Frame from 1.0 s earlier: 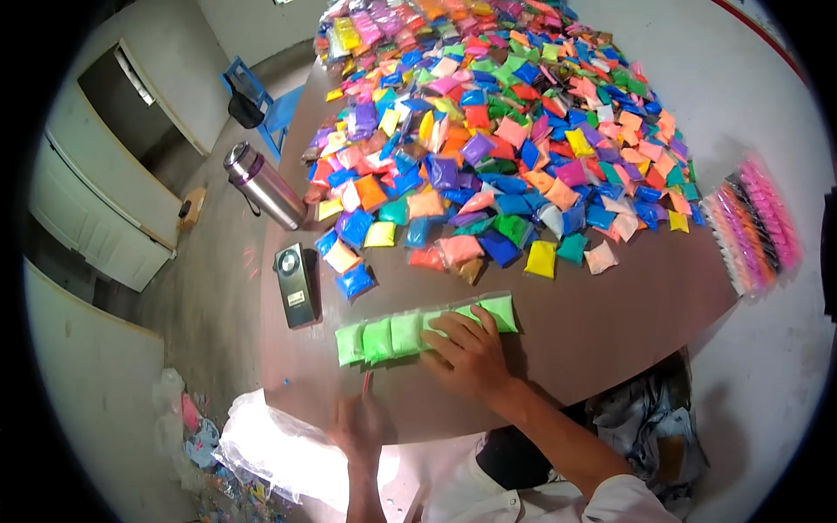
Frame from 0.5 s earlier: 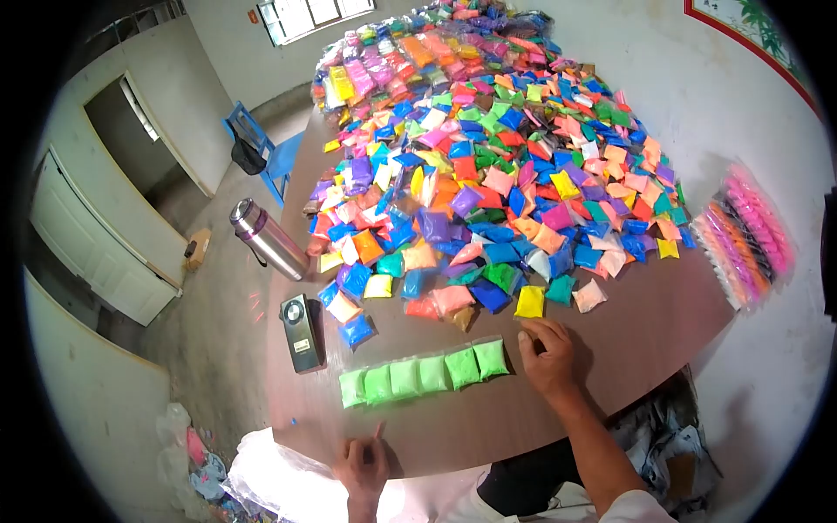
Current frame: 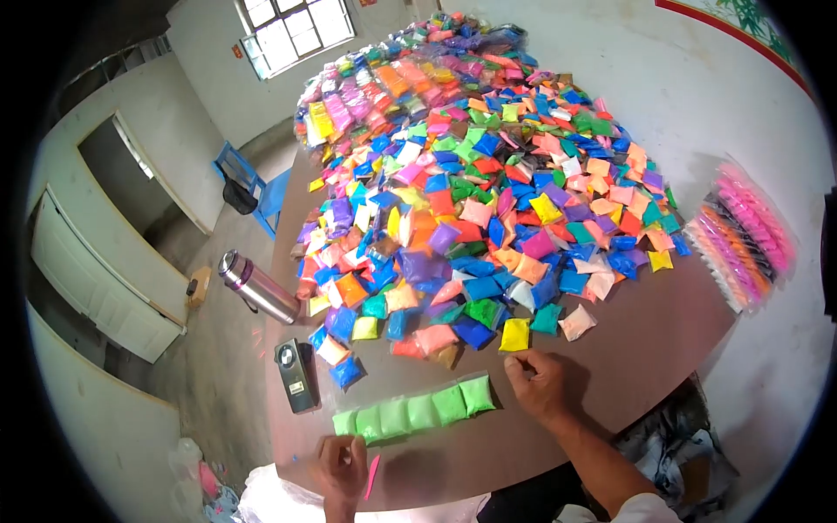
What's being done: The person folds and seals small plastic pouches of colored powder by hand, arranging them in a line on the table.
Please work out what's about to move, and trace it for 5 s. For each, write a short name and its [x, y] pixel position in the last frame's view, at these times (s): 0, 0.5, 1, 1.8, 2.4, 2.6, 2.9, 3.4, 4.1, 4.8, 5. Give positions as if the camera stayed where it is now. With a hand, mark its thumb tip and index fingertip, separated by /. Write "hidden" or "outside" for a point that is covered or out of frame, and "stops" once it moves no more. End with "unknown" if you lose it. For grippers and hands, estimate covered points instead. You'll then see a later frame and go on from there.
light green powder pouch: hidden hidden [456, 141] [533, 358] [521, 447] [528, 451] [523, 459] [526, 465] [529, 450] [532, 438] [534, 437]
left hand: [358, 440]/[351, 446] [461, 217]/[451, 212] [480, 161]/[464, 144] [512, 366]/[519, 345] [516, 452]/[517, 444] [524, 452]/[524, 444] [520, 451]/[523, 447] [514, 445]/[516, 449] [521, 443]/[524, 442] [522, 444]/[524, 454] [528, 446]/[526, 458]
right hand: [511, 361]/[512, 358] [505, 364]/[506, 364] [514, 351]/[514, 351] [554, 372]/[546, 370] [535, 446]/[532, 438] [535, 446]/[533, 442] [532, 450]/[529, 446] [530, 451]/[529, 446] [536, 440]/[533, 433] [540, 437]/[538, 427] [538, 436]/[534, 426]

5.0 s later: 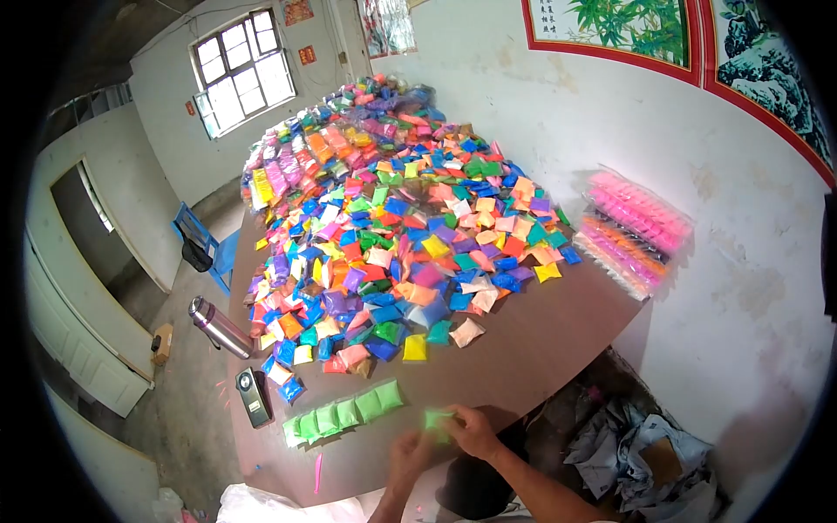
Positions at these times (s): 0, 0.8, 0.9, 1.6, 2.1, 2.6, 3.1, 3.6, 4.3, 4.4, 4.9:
light green powder pouch: [437, 424] [436, 433] [434, 436] [432, 437] [430, 432] [436, 424] [440, 419] [438, 423] [435, 436] stops
left hand: [430, 430]/[434, 442] [429, 432]/[435, 431] [428, 432]/[433, 433] [419, 427]/[425, 431] [425, 428]/[430, 425] [433, 432]/[435, 431] [436, 431]/[437, 429] [432, 430]/[434, 427] [427, 429]/[430, 433] stops

